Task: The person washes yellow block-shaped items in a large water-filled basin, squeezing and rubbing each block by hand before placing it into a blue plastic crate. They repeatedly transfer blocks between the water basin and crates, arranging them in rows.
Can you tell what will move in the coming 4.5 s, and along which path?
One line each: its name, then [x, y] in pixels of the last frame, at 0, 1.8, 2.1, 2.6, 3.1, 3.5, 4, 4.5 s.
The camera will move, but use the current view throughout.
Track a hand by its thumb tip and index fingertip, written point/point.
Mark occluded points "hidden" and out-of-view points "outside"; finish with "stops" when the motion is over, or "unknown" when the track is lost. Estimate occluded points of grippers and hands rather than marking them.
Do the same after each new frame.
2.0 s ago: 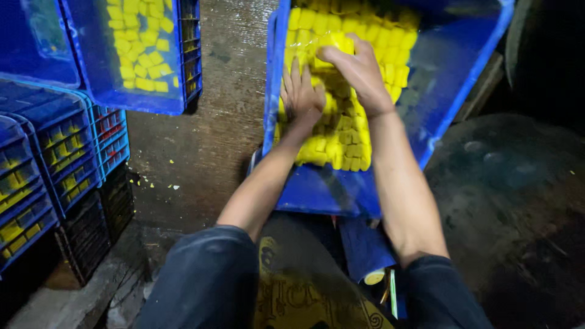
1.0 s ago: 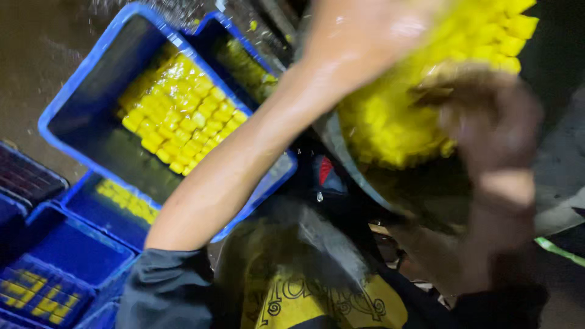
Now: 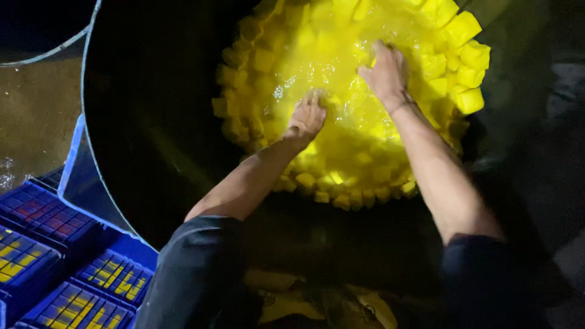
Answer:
stack of yellow tofu blocks: hidden [128, 135] [162, 198] [144, 137] [165, 131] hidden hidden hidden
left hand: [311, 115]/[311, 106] [87, 136]/[96, 119] [162, 173]/[165, 149] [145, 156]/[164, 135] [161, 130]/[173, 122] [124, 119]/[113, 116] [342, 154]/[351, 144] [317, 157]/[325, 151]
right hand: [356, 72]/[370, 57] [224, 209]/[213, 178] [167, 244]/[125, 211] [136, 158]/[139, 139] [142, 156]/[145, 134] [170, 275]/[163, 256] [354, 162]/[360, 153] [346, 144]/[345, 134]

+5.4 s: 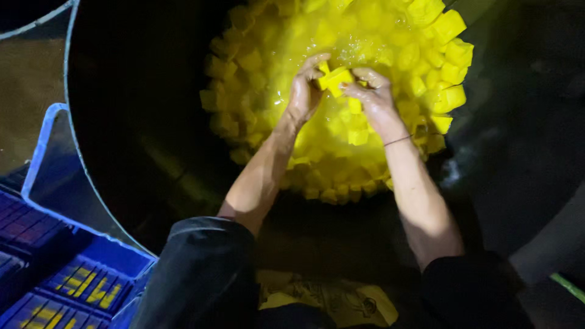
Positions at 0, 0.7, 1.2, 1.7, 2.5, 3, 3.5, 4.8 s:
stack of yellow tofu blocks: [335, 79] [307, 3] [91, 139] [150, 196] hidden hidden hidden hidden
left hand: [321, 67]/[332, 50] outside [40, 135]/[46, 103] [129, 175]/[149, 148] [160, 162]/[134, 159] unknown
right hand: [343, 86]/[345, 73] [344, 85]/[354, 84] [210, 205]/[194, 175] [126, 227]/[104, 200] [99, 173]/[108, 157] [259, 219]/[256, 207] [340, 133]/[350, 119] [334, 73]/[342, 57]

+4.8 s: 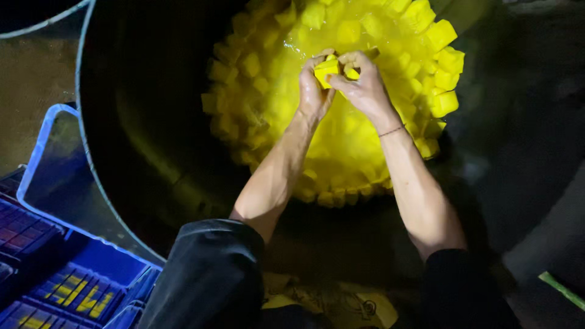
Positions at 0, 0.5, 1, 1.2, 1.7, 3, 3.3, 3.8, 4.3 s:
stack of yellow tofu blocks: [329, 72] [246, 86] [96, 110] [123, 158] [125, 173] hidden hidden hidden hidden
yellow tofu block: hidden hidden [244, 134] [142, 220] hidden hidden hidden hidden hidden
right hand: [333, 76]/[340, 60] [334, 77]/[336, 68] [251, 149]/[243, 122] [159, 228]/[136, 199] [85, 201]/[91, 185] [275, 217]/[276, 193] [347, 157]/[353, 152] [341, 143]/[333, 133] [309, 62]/[319, 40]

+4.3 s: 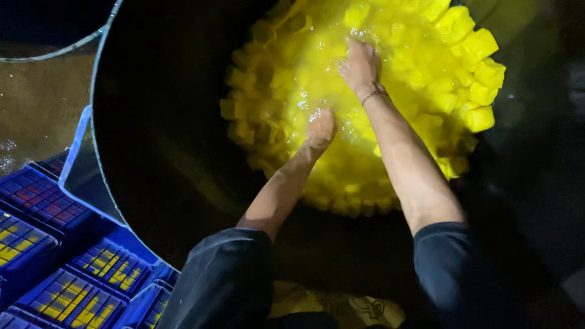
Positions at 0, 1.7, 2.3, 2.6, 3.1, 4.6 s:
stack of yellow tofu blocks: hidden [127, 141] [190, 205] [149, 126] [146, 135] hidden
left hand: [334, 113]/[334, 102] [73, 125]/[77, 112] [182, 175]/[197, 155] [141, 139]/[160, 117] [197, 173]/[204, 165] [372, 87]/[370, 79]
right hand: [338, 60]/[351, 37] [257, 187]/[244, 162] [162, 235]/[155, 202] [133, 150]/[141, 135] [137, 149]/[144, 127] [380, 61]/[390, 52]

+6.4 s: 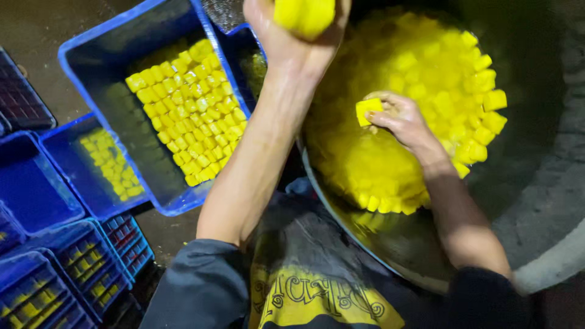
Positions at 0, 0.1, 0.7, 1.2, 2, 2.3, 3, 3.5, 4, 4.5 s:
stack of yellow tofu blocks: hidden [281, 21] [201, 111] [138, 75] hidden hidden hidden hidden hidden hidden
broken yellow tofu piece: hidden hidden hidden hidden hidden hidden hidden [405, 89] [400, 2] hidden
right hand: [370, 119]/[368, 103] [364, 120]/[361, 97] [161, 113]/[163, 91] [122, 58]/[140, 36] [303, 181]/[314, 147] [385, 175]/[391, 154] [372, 151]/[369, 149] [413, 89]/[407, 79] [409, 18]/[411, 1] [378, 152]/[377, 137]

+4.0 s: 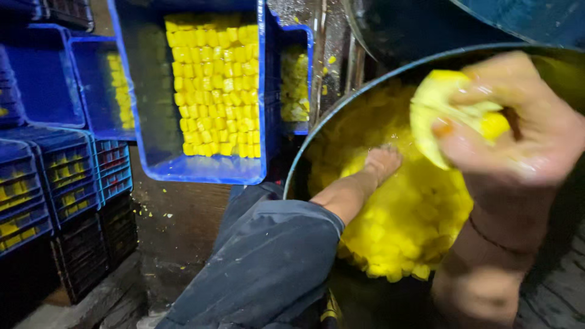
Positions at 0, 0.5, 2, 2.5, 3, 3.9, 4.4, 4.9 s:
stack of yellow tofu blocks: hidden hidden [419, 169] [385, 135] [326, 76] [250, 38] [243, 36] hidden
left hand: [399, 158]/[400, 153] [408, 164]/[409, 158] [427, 151]/[437, 148] unknown
right hand: [450, 136]/[461, 119] [371, 209]/[377, 194] [424, 175]/[432, 171] [376, 178]/[394, 168] [360, 197]/[371, 173] [208, 27]/[233, 8] [208, 21]/[228, 11] [275, 262]/[285, 268]

